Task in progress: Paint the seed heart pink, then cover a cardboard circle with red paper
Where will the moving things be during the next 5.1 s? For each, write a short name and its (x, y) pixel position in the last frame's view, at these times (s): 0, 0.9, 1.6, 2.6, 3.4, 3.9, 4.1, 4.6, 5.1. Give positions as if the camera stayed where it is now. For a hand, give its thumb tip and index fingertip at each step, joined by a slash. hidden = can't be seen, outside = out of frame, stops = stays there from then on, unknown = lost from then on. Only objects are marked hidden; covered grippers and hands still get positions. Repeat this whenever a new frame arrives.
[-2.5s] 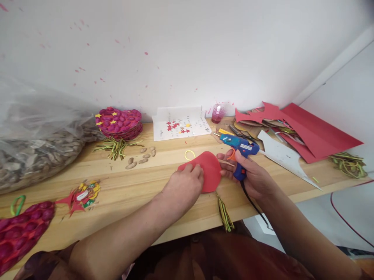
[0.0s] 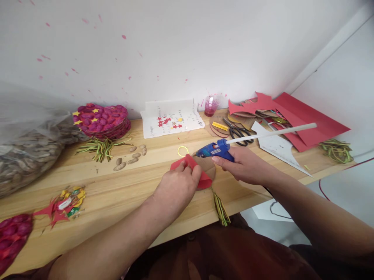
blue hot glue gun: (218, 150) (219, 151) (217, 151) (242, 152) (293, 145) (289, 146) (298, 145) (289, 151) (289, 153)
left hand: (187, 178)/(192, 177) (187, 178)/(192, 177) (188, 178)/(192, 177) (186, 179)/(191, 176) (183, 176)/(206, 157) (184, 177)/(206, 156) (184, 177)/(206, 157) (184, 176)/(205, 157) (185, 177)/(197, 164)
right hand: (213, 158)/(230, 167) (213, 159)/(233, 168) (212, 159)/(231, 168) (235, 163)/(240, 165) (288, 147)/(288, 146) (287, 157)/(300, 148) (294, 158)/(307, 149) (292, 165)/(297, 151) (275, 165)/(276, 154)

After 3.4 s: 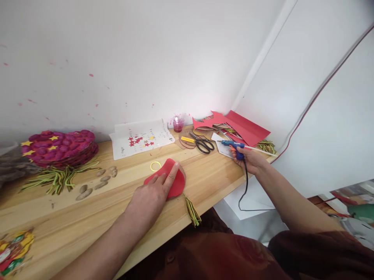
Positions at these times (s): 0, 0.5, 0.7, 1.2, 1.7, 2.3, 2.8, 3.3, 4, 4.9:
blue hot glue gun: (236, 148) (234, 149) (239, 147) (237, 152) (231, 153) (231, 153) hidden hidden hidden hidden
left hand: (155, 189)/(175, 167) (157, 189)/(175, 167) (156, 190)/(175, 167) (157, 189)/(175, 168) (158, 189)/(169, 176) (172, 196)/(173, 183) (173, 189)/(171, 182) (176, 190)/(170, 184) (179, 193)/(169, 187) (177, 193)/(168, 182)
right hand: (235, 149)/(235, 148) (236, 157)/(243, 149) (240, 157)/(247, 149) (242, 162)/(243, 151) (227, 164)/(227, 156) (171, 189)/(160, 172) (177, 183)/(166, 168) (175, 178)/(167, 167) (172, 170)/(168, 164) (150, 170)/(147, 177)

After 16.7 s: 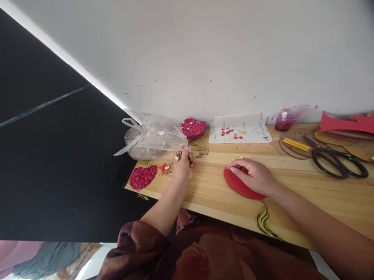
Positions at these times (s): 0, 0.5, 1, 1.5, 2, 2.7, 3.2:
handful of seed shells: (183, 157) (191, 143) (199, 151) stops
left hand: (188, 145)/(183, 150) (200, 136)/(195, 138) (206, 152)/(204, 144) (207, 151)/(204, 144) (187, 140)/(189, 133) (195, 147)/(197, 139) (210, 163)/(214, 162)

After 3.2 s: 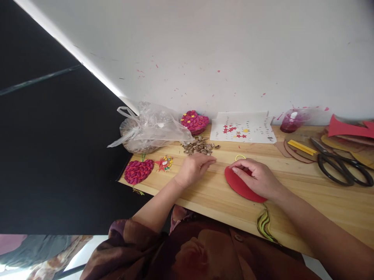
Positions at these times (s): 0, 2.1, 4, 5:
clear plastic bag of seed shells: (148, 130) (143, 116) hidden (145, 129)
left hand: (212, 162)/(216, 160) (135, 72)/(139, 75) unknown

